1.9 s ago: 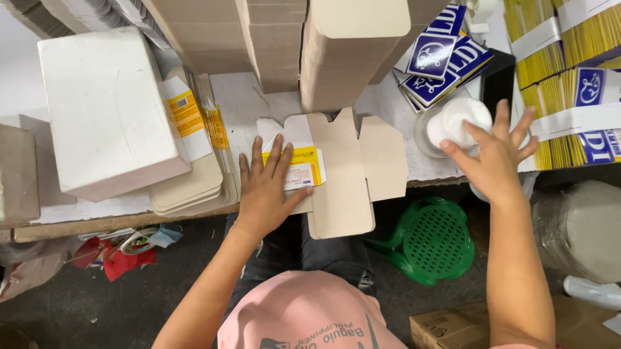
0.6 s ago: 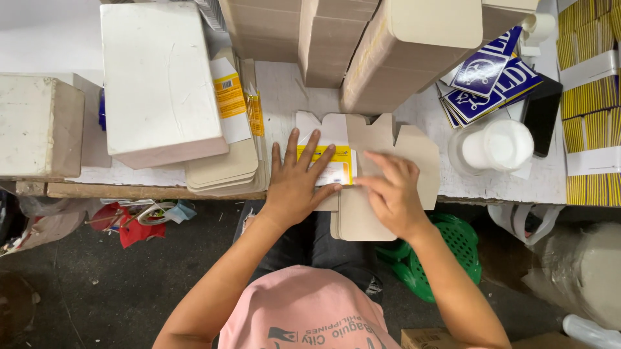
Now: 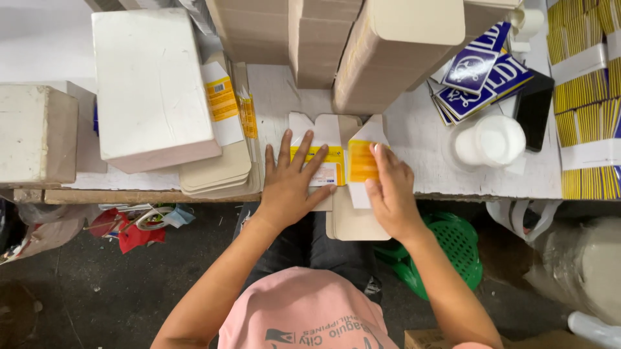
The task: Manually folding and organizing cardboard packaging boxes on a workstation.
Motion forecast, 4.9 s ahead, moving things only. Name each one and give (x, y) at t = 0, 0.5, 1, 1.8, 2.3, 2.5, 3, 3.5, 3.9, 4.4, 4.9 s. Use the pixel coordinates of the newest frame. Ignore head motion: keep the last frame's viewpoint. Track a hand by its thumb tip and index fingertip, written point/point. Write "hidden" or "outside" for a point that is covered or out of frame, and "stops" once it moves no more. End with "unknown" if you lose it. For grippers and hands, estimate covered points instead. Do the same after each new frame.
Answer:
die-cut carton with yellow and blue print: (344, 171) (340, 170) (344, 172) (326, 124) hidden hidden hidden hidden hidden hidden hidden
die-cut carton with yellow and blue print: hidden hidden (405, 8) (330, 168) (349, 169) (348, 170) (348, 171) (351, 171) (342, 171) stops
left hand: (333, 189)/(324, 147) (353, 200)/(351, 158) (355, 203)/(353, 161) (335, 196)/(335, 176) (336, 196)/(319, 141) (333, 188)/(325, 145) (332, 185)/(325, 145) (331, 186)/(323, 145) (332, 185)/(324, 144) (353, 201)/(349, 159) (354, 199)/(348, 159)
right hand: (370, 181)/(379, 146) (361, 185)/(371, 151) (416, 37)/outside (361, 192)/(371, 157) (371, 177)/(371, 144) (364, 169)/(349, 153) (365, 178)/(349, 164) (445, 183)/(447, 144) (363, 188)/(373, 155) (405, 105)/(454, 42) (495, 117)/(504, 100)

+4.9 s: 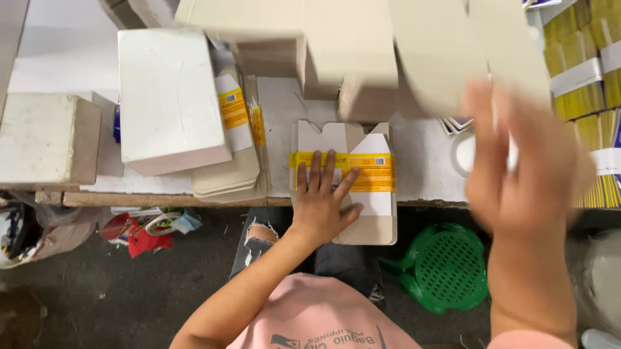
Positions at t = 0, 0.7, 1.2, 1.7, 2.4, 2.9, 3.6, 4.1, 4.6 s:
die-cut carton with yellow and blue print: (349, 177) (339, 151) (332, 133) (332, 133) hidden hidden hidden hidden hidden
die-cut carton with yellow and blue print: (369, 34) (336, 178) (336, 178) (336, 178) (354, 177) (361, 179) (363, 180) (356, 178) (354, 178)
die-cut carton with yellow and blue print: (456, 53) (332, 165) (341, 39) (366, 25) stops
left hand: (360, 206)/(354, 167) (344, 213)/(349, 196) (350, 206)/(348, 186) (350, 212)/(345, 188) (310, 176)/(305, 138) (329, 185)/(328, 151) (335, 191)/(329, 153) stops
right hand: (489, 123)/(496, 108) (390, 204)/(457, 195) (569, 3)/(563, 18) (484, 104)/(550, 77) (361, 191)/(383, 158) (470, 159)/(495, 137) (484, 168)/(495, 157) (367, 177)/(359, 163) (366, 171)/(354, 161)

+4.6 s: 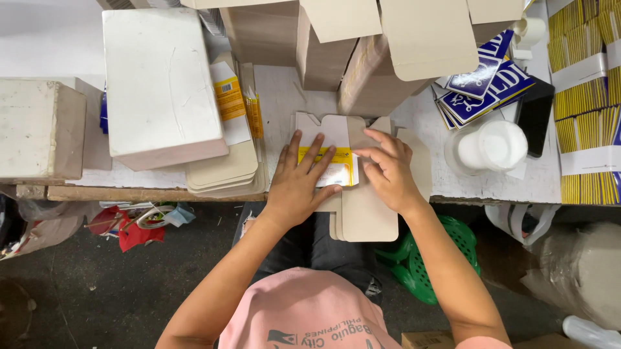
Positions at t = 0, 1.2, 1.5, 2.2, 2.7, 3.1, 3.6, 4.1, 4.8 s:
die-cut carton with yellow and blue print: (355, 173) (348, 171) (349, 171) (348, 171) (317, 127) hidden hidden hidden hidden
die-cut carton with yellow and blue print: (380, 14) (380, 14) (380, 14) outside (329, 180) (339, 164) (355, 173) stops
left hand: (340, 188)/(332, 147) (338, 187)/(332, 145) (340, 185)/(332, 144) (361, 203)/(357, 162) (357, 200)/(355, 162) (313, 177)/(322, 167) (337, 186)/(328, 143) stops
right hand: (368, 166)/(356, 155) (364, 186)/(379, 153) (363, 184)/(378, 151) (464, 26)/outside (369, 257)/(361, 210) (360, 190)/(380, 157) (374, 177)/(362, 158) (372, 171)/(357, 156) (403, 187)/(423, 147)

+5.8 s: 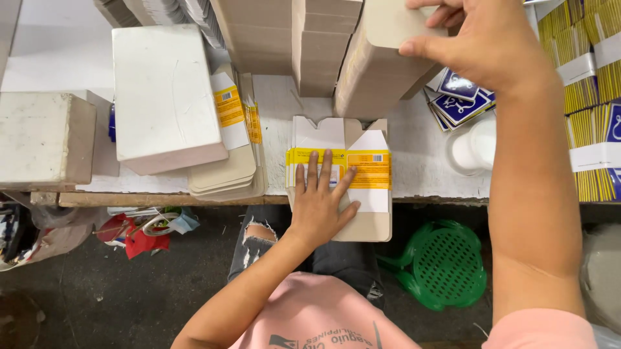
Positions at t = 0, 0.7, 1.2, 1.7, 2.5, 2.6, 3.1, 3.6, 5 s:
die-cut carton with yellow and blue print: (345, 175) (323, 129) hidden hidden hidden hidden hidden hidden hidden
die-cut carton with yellow and blue print: (396, 19) (333, 176) (352, 172) (361, 176) (359, 176) (358, 175) (350, 175) (352, 175) (343, 177)
left hand: (357, 205)/(353, 166) (346, 203)/(338, 174) (337, 185)/(329, 138) (327, 183)/(324, 148) (335, 191)/(329, 153) (337, 191)/(331, 153) (336, 189)/(330, 153) (336, 189)/(330, 153) (358, 207)/(354, 168)
right hand: (406, 53)/(437, 9) (363, 208)/(371, 170) (363, 187)/(376, 151) (459, 163)/(481, 151) (465, 178)/(455, 164) (404, 184)/(391, 166) (366, 171)/(353, 161) (401, 197)/(389, 175) (411, 51)/(422, 5)

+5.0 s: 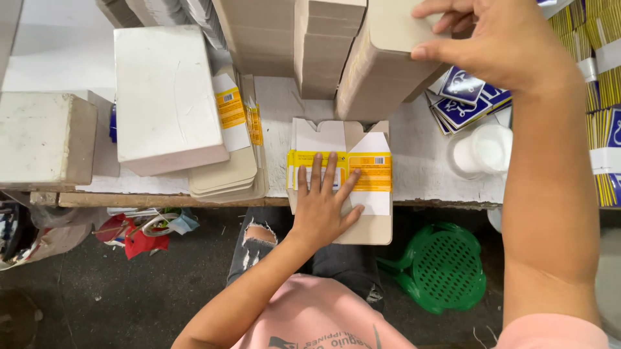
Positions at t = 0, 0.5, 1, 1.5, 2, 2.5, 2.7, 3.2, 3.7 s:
die-cut carton with yellow and blue print: (400, 21) (342, 158) (342, 167) (355, 172) (354, 173) (356, 174) (350, 174) stops
left hand: (360, 207)/(357, 168) (355, 203)/(352, 179) (314, 178)/(316, 151) (339, 191)/(334, 148) (341, 190)/(334, 150) (339, 190)/(334, 150) (339, 189)/(334, 150) (359, 206)/(356, 165) (359, 207)/(354, 166)
right hand: (418, 52)/(430, 7) (395, 245)/(383, 216) (367, 191)/(377, 157) (373, 175)/(360, 155) (371, 175)/(355, 160) (448, 186)/(454, 150) (387, 188)/(399, 151) (365, 191)/(378, 155) (410, 57)/(423, 4)

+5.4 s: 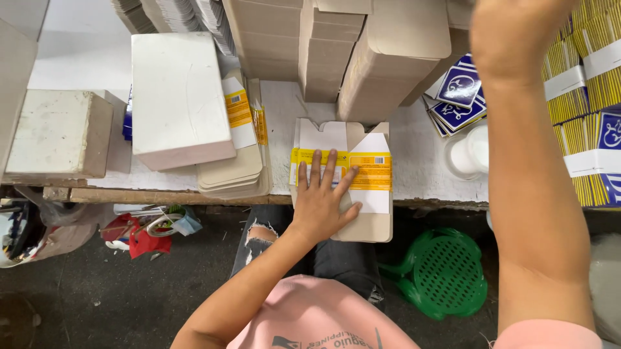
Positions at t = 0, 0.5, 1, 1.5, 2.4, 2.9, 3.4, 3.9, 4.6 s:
die-cut carton with yellow and blue print: (346, 176) (331, 134) hidden hidden hidden hidden hidden hidden hidden
die-cut carton with yellow and blue print: hidden (336, 184) (337, 176) (365, 174) (367, 174) (365, 175) (356, 176) (357, 177) (351, 176)
left hand: (358, 205)/(354, 165) (354, 199)/(350, 161) (330, 190)/(328, 168) (334, 178)/(332, 146) (335, 183)/(329, 147) (343, 190)/(336, 150) stops

